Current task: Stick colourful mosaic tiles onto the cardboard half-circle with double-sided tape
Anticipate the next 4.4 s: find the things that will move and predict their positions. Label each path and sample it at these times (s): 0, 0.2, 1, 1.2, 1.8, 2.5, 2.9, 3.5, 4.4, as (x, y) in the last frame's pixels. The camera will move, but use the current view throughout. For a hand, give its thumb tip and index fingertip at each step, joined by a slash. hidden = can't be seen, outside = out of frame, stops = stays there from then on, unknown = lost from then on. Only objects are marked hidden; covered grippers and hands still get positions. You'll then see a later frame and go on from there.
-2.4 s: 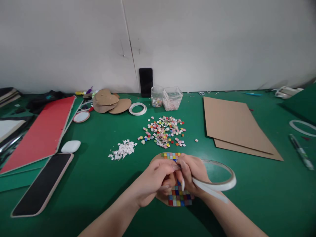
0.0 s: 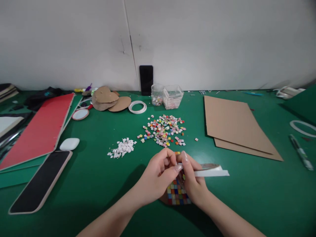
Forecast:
white double-sided tape roll: (205, 170) (204, 169) (206, 168) (206, 168) (208, 170) (198, 164) (197, 161) (192, 158) (191, 158)
small blue mosaic tile: (180, 166) (180, 165) hidden hidden hidden (176, 163) (176, 162) (179, 156) (175, 157)
left hand: (180, 165)/(174, 168) (179, 164)/(173, 168) (176, 165)/(174, 180) (176, 168)/(176, 180) (176, 166)/(173, 179) (172, 166)/(172, 176) (173, 166)/(172, 177) (151, 142)/(151, 151) (123, 144)/(120, 148)
right hand: (181, 156)/(178, 171) (181, 157)/(177, 171) (183, 157)/(180, 172) (183, 158)/(180, 171) (177, 161)/(176, 173) (176, 153)/(175, 170) (175, 151)/(175, 169) (177, 148)/(178, 165) (175, 149)/(179, 164)

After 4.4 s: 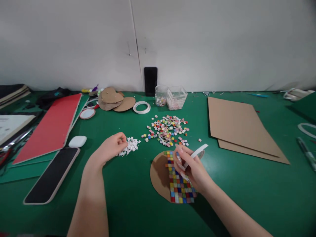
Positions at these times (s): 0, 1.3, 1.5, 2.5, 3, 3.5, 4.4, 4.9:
white double-sided tape roll: (194, 157) (198, 153) (198, 153) (201, 153) (201, 153) (201, 153) (204, 153) (211, 151)
small blue mosaic tile: (178, 156) (175, 150) (175, 151) hidden hidden (166, 155) stops
left hand: (128, 142)/(125, 146) (174, 148)/(172, 158) (175, 149)/(170, 159) (165, 151)/(163, 161) (166, 152)/(163, 157) (160, 145)/(158, 153) (160, 145)/(159, 151) (170, 145)/(172, 142)
right hand: (179, 148)/(183, 163) (181, 143)/(180, 157) (182, 143)/(180, 158) (181, 142)/(178, 150) unknown

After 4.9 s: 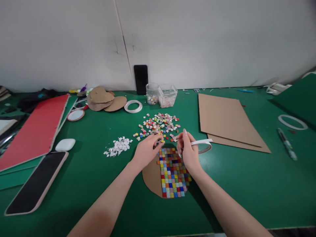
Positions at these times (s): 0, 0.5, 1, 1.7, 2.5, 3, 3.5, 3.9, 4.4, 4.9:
white double-sided tape roll: (199, 146) (202, 145) (205, 141) (197, 140) (202, 135) (202, 134) (200, 135) (204, 137) (202, 136) (198, 136)
left hand: (162, 143)/(163, 140) (159, 140)/(158, 143) (155, 138)/(156, 137) (147, 133)/(147, 129) (149, 135)/(150, 133) (150, 136)/(152, 134) (150, 136)/(152, 135) (151, 134)/(151, 133) (153, 136)/(155, 135) (154, 137)/(156, 135)
right hand: (185, 131)/(179, 141) (188, 128)/(183, 137) (179, 133)/(179, 130) (171, 138)/(172, 133) (178, 137)/(178, 133) (178, 133)/(178, 135) (179, 134)/(179, 136) (180, 132)/(179, 133) (182, 131)/(178, 129) (180, 131)/(175, 133)

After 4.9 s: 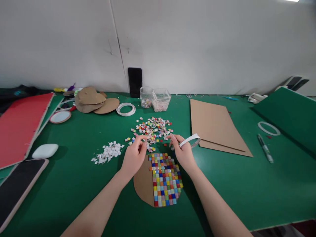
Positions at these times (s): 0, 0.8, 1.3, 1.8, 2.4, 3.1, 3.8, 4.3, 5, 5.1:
white double-sided tape roll: (190, 142) (173, 142) (171, 144) (174, 145) (172, 147) (182, 144) (169, 146) stops
small pale mosaic tile: (169, 136) (161, 150) (159, 149) (160, 151) (162, 152) (161, 154) (158, 152) (159, 153) (157, 151) (157, 150)
left hand: (147, 142)/(149, 141) (162, 152)/(160, 158) (161, 153)/(158, 160) (160, 155)/(159, 161) (160, 158)/(162, 160) (154, 147)/(152, 155) (157, 151)/(156, 160) (156, 151)/(153, 159) (151, 143)/(155, 156) (155, 146)/(155, 156)
right hand: (172, 136)/(168, 138) (160, 148)/(157, 138) (159, 147)/(155, 144) (160, 149)/(155, 146) (161, 152)/(154, 141) (161, 151)/(166, 152) (159, 148)/(164, 160) (161, 147)/(164, 161) (160, 147)/(164, 159) (158, 149)/(163, 159)

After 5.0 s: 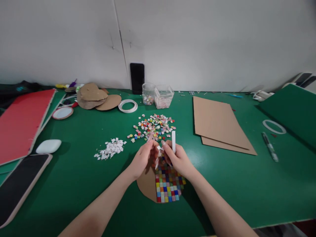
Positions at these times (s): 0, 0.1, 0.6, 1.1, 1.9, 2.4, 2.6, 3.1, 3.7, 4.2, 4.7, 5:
white double-sided tape roll: (174, 142) (172, 143) (172, 143) (177, 139) (175, 138) (175, 138) (174, 138) (173, 138) (180, 135) (194, 136) (168, 148) (172, 145)
small pale mosaic tile: (160, 147) (160, 147) (162, 147) (153, 141) (148, 146) hidden hidden hidden hidden hidden hidden (156, 147)
left hand: (154, 139)/(158, 152) (158, 143)/(158, 153) (161, 150)/(157, 158) (152, 142)/(152, 148) (152, 146)/(147, 151) (151, 151)/(144, 151) (151, 151)/(143, 150) (146, 153)/(142, 151) (149, 145)/(148, 149) (155, 146)/(149, 140) (166, 163)/(154, 149) (156, 148)/(151, 157)
right hand: (163, 144)/(166, 155) (161, 146)/(166, 156) (160, 146)/(165, 157) (166, 141)/(169, 153) (166, 142)/(175, 150) (170, 139)/(179, 151) (169, 139)/(178, 151) (170, 139)/(177, 151) (176, 135)/(171, 138) (182, 135)/(183, 146) (161, 153)/(165, 167) (164, 145)/(169, 164)

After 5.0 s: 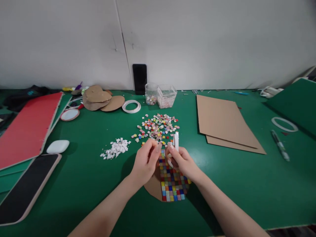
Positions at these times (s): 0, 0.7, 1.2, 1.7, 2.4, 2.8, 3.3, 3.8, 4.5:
white double-sided tape roll: (176, 144) (180, 142) (178, 145) (175, 145) (174, 145) (175, 145) (177, 144) (178, 144) (184, 148)
small pale mosaic tile: (160, 145) (164, 147) (165, 147) (165, 147) (164, 147) (164, 146) (167, 148) (166, 148) hidden
left hand: (160, 146)/(156, 156) (163, 152)/(160, 161) (163, 150)/(159, 161) (163, 148)/(160, 160) (164, 147)/(160, 160) (165, 148)/(161, 160) (165, 146)/(162, 161) (164, 147)/(163, 160) (163, 150)/(164, 159)
right hand: (168, 144)/(173, 162) (172, 142)/(174, 159) (167, 147)/(168, 158) (164, 147)/(166, 158) (165, 147)/(165, 159) (166, 147)/(165, 159) (169, 145)/(168, 158) stops

